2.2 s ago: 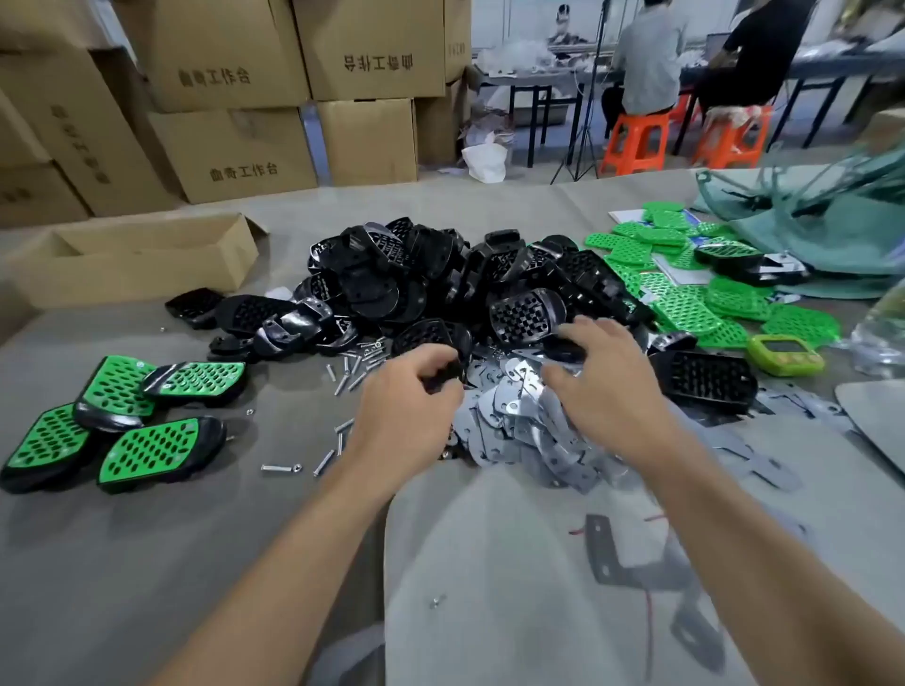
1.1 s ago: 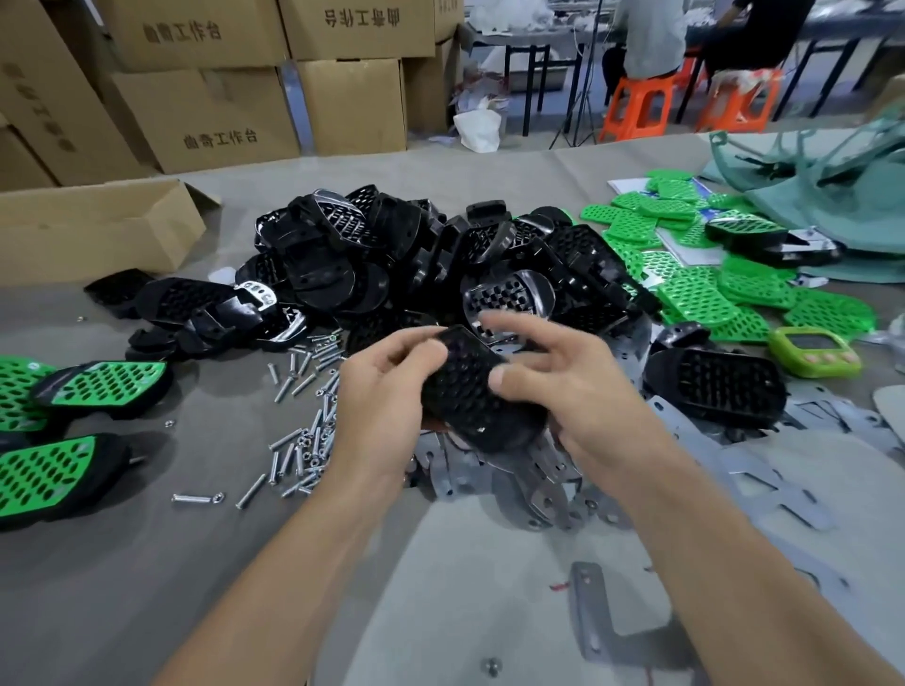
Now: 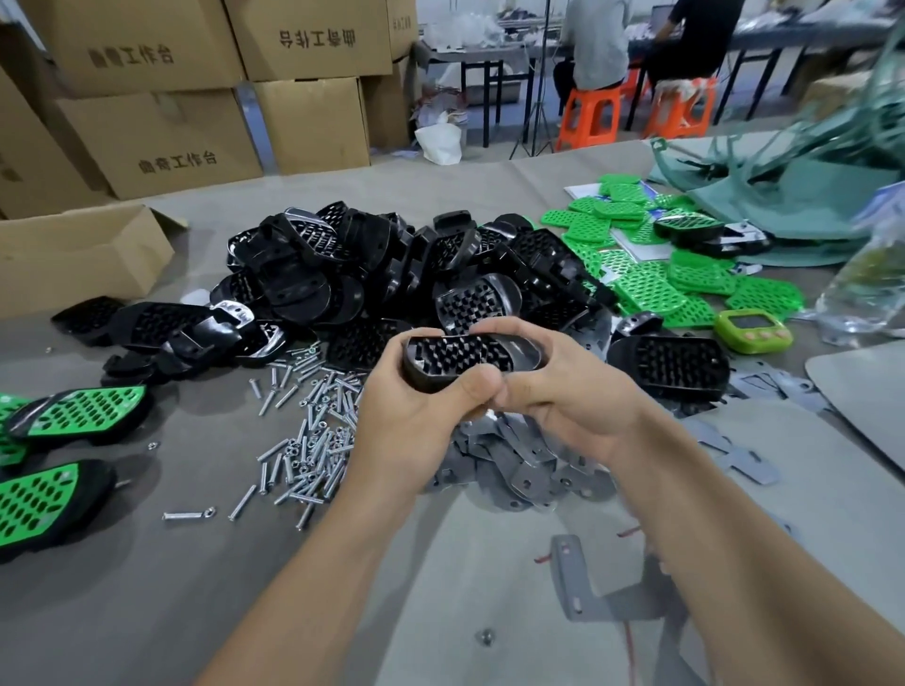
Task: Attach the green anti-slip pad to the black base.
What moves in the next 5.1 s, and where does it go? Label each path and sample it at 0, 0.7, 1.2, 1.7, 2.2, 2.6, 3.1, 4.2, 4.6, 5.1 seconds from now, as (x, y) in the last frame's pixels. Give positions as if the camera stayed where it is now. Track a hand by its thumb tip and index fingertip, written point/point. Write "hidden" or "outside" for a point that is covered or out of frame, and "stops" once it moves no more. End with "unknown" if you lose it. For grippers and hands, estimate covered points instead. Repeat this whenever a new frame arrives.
black plastic base: (471, 358) (456, 368) (443, 373) (448, 372) (454, 374) (451, 375) (453, 377) (459, 374) (444, 390) (441, 389)
green perforated pad: hidden hidden (485, 318) (488, 364) (473, 371) (497, 367) (455, 363) (450, 378) (435, 395) (436, 399)
left hand: (496, 379)/(454, 342) (478, 412)/(443, 338) (461, 425)/(432, 343) (461, 434)/(446, 345) (472, 430)/(448, 343) (469, 426)/(446, 346) (474, 430)/(446, 348) (449, 402)/(443, 342) (378, 322)/(387, 412) (391, 326)/(395, 401)
right hand: (485, 408)/(469, 338) (638, 301)/(640, 302) (522, 322)/(506, 295) (494, 328)/(497, 322) (489, 346)/(476, 332) (510, 383)/(460, 337) (460, 357)/(488, 325) (465, 354)/(460, 357) (442, 376)/(435, 371) (425, 363)/(430, 366)

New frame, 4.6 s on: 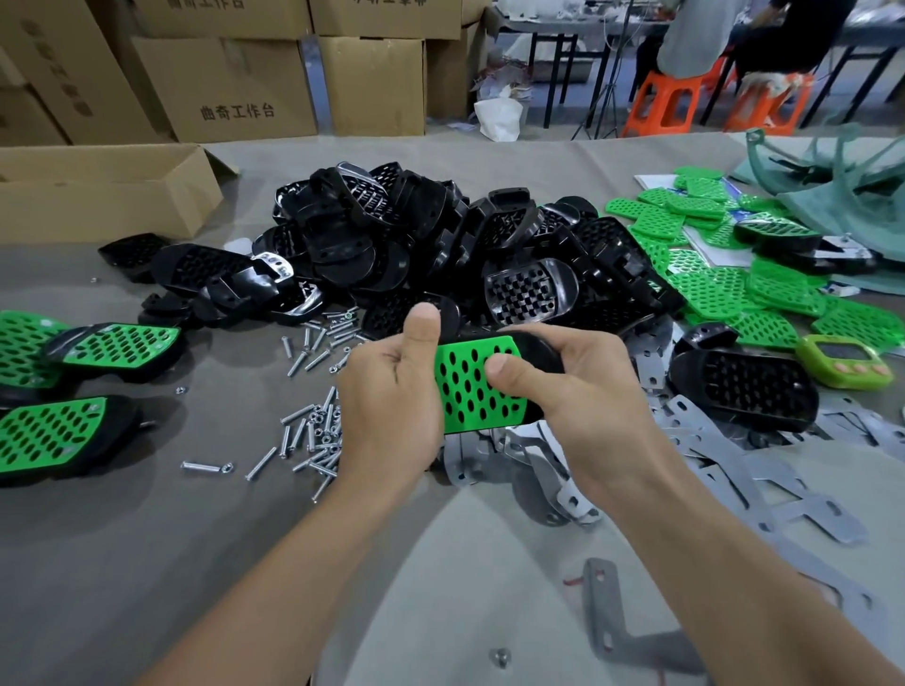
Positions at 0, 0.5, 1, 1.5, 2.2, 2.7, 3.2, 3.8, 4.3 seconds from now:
black plastic base: (488, 379) (486, 379) (505, 369) (500, 361) (503, 376) (504, 397) (495, 368) (484, 374) (494, 354)
green perforated pad: (477, 383) (480, 388) (496, 381) (490, 368) (493, 392) (495, 405) (482, 374) (474, 384) (486, 365)
left hand: (427, 294)/(421, 394) (441, 300)/(434, 384) (492, 344)/(474, 379) (486, 338)/(485, 338) (503, 373)/(494, 368) (504, 409)/(494, 375) (496, 381)/(475, 345) (480, 333)/(466, 353) (487, 371)/(485, 357)
right hand: (487, 364)/(480, 357) (473, 347)/(477, 350) (499, 346)/(501, 348) (521, 334)/(495, 322) (513, 346)/(493, 344) (512, 347)/(492, 358) (527, 372)/(491, 347) (508, 378)/(484, 342) (512, 377)/(503, 321)

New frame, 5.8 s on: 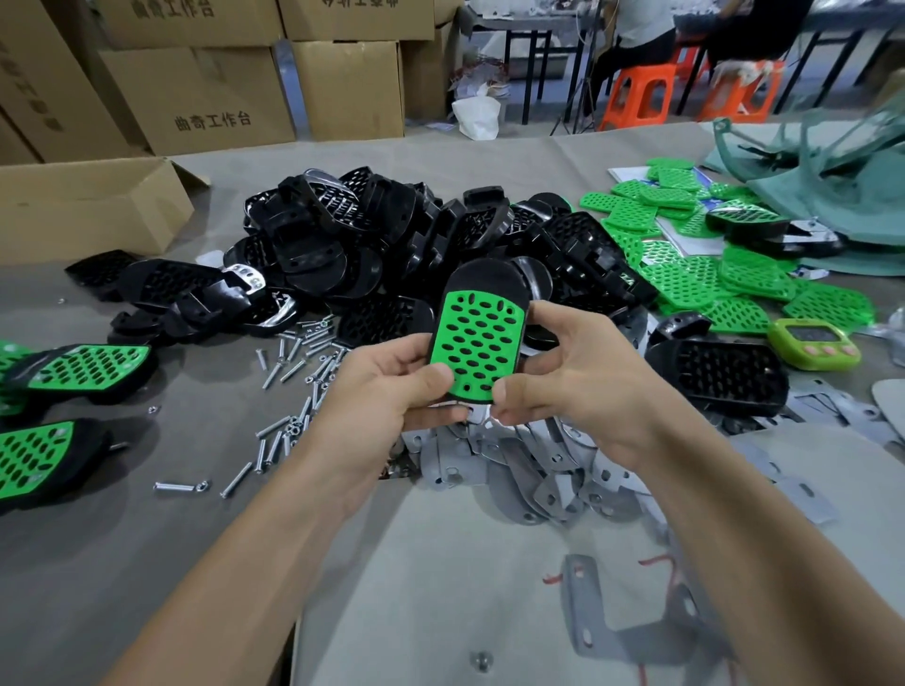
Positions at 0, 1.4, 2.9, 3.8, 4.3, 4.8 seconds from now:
black plastic base: (481, 334) (468, 410) (286, 303) (360, 322) (385, 325) (388, 336)
green perforated pad: (477, 345) (473, 430) (288, 314) (364, 334) (396, 334) (395, 340)
left hand: (447, 370)/(470, 347) (445, 335)/(440, 380) (264, 308)/(279, 298) (356, 334)/(350, 295) (405, 348)/(383, 274) (391, 358)/(376, 290)
right hand: (492, 399)/(486, 328) (450, 346)/(476, 396) (332, 430)/(326, 426) (396, 332)/(409, 326) (404, 337)/(402, 333) (405, 348)/(409, 354)

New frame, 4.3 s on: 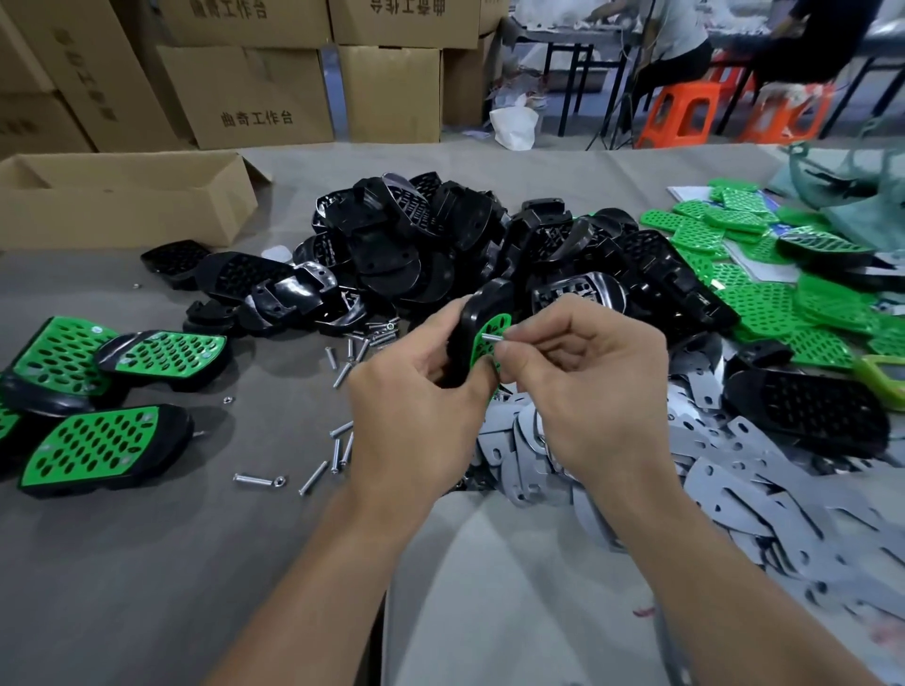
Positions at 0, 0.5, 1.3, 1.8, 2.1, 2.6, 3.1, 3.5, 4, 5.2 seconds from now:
black plastic base: (479, 334) (477, 345) (482, 345) (517, 366) (523, 380) (483, 380) (374, 340) (400, 337) (421, 363) (468, 363)
green perforated pad: (489, 344) (485, 349) (501, 370) (513, 387) (521, 404) (479, 394) (369, 348) (402, 345) (421, 377) (474, 380)
silver screw: (493, 337) (488, 353) (496, 354) (502, 355) hidden hidden hidden hidden hidden hidden
silver screw: hidden hidden hidden hidden hidden hidden hidden (494, 399) (497, 356) (496, 344)
left hand: (496, 358)/(483, 282) (478, 367)/(470, 298) (480, 368)/(494, 303) (510, 376)/(520, 299) (514, 379)/(548, 311) (470, 350)/(488, 315) (356, 309)/(364, 313) (379, 308)/(391, 311) (440, 332)/(425, 325) (479, 338)/(483, 318)
right hand: (499, 347)/(504, 343) (496, 358)/(505, 365) (488, 361)/(498, 371) (493, 370)/(492, 300) (496, 369)/(508, 318) (533, 331)/(493, 312) (425, 440)/(430, 420) (454, 392)/(449, 400) (515, 353)/(505, 335) (506, 354)/(507, 354)

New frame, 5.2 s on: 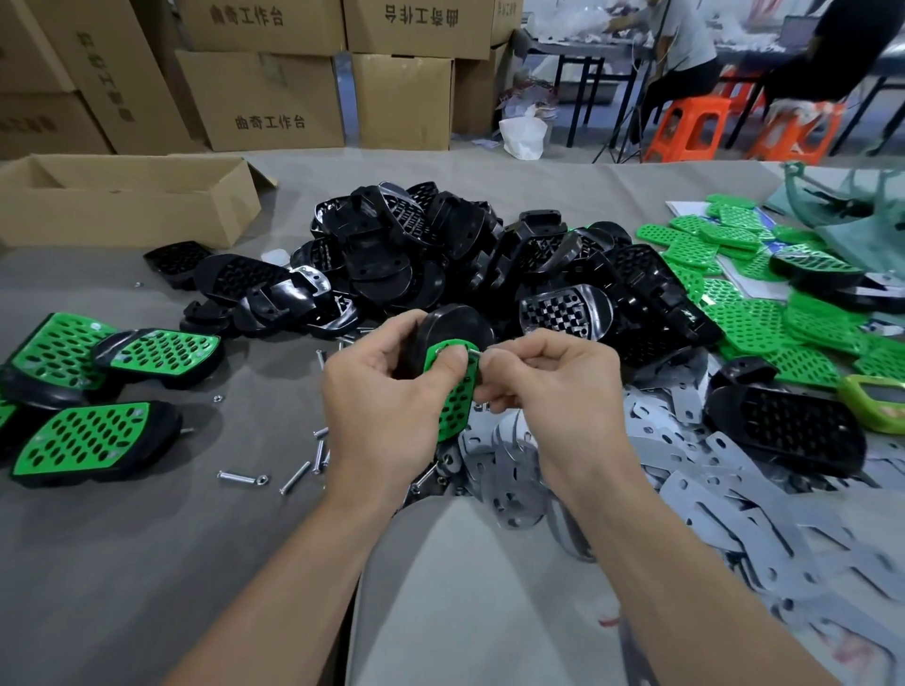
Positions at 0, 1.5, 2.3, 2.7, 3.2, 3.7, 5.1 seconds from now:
black plastic base: (447, 371) (452, 362) (463, 370) (471, 373) (506, 348) (388, 292) (441, 307)
green perforated pad: (452, 388) (452, 379) (463, 388) (469, 390) (500, 359) (388, 297) (442, 314)
silver screw: hidden hidden hidden hidden (500, 312) (360, 277) (412, 287)
silver screw: (477, 354) (481, 341) (491, 345) (510, 337) (532, 327) (406, 271) (454, 281)
left hand: (460, 347)/(462, 328) (458, 333)/(459, 306) (472, 339)/(476, 307) (480, 345)/(484, 311) (485, 383)/(492, 356) (388, 319)/(387, 312) (449, 355)/(443, 327)
right hand: (487, 363)/(486, 364) (491, 346)/(500, 319) (481, 358)/(471, 320) (493, 355)/(472, 333) (532, 336)/(518, 328) (407, 438)/(408, 408) (516, 355)/(511, 355)

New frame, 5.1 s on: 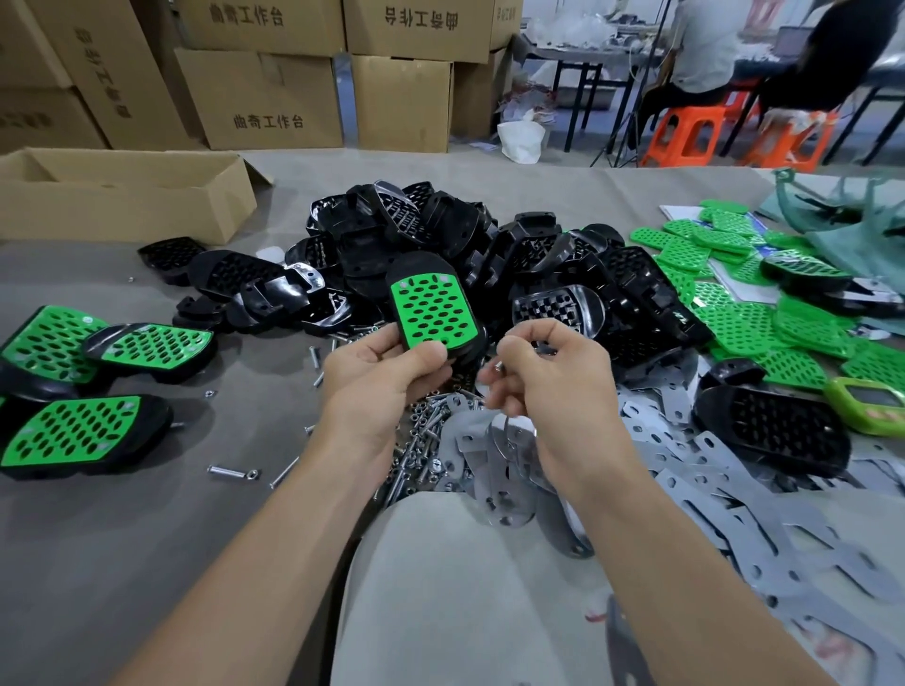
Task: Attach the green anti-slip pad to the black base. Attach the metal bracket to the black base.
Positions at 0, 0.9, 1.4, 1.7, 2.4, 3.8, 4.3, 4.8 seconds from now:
black plastic base: (433, 304) (447, 315) (462, 312) (447, 303) (482, 314) (479, 322) (458, 342) (445, 528)
green perforated pad: (434, 311) (450, 325) (463, 323) (453, 315) (483, 326) (481, 333) (465, 355) hidden
silver screw: (404, 284) (432, 287) (448, 285) (432, 277) hidden (451, 304) hidden hidden
silver screw: (445, 279) (469, 292) (481, 290) (466, 277) (502, 285) (503, 297) (469, 307) hidden
silver screw: (498, 366) (486, 351) (473, 366) (468, 360) (476, 367) hidden hidden hidden
left hand: (441, 352)/(435, 324) (454, 367)/(455, 331) (472, 372)/(472, 328) (467, 362)/(464, 322) (477, 377)/(472, 306) (466, 364)/(477, 326) (421, 314)/(436, 318) (383, 521)/(419, 481)
right hand: (507, 352)/(502, 352) (500, 354)/(487, 340) (480, 370)/(482, 363) (473, 373)/(473, 363) (489, 376)/(484, 382) (470, 380)/(484, 353) (484, 392)/(480, 368) (535, 579)/(515, 563)

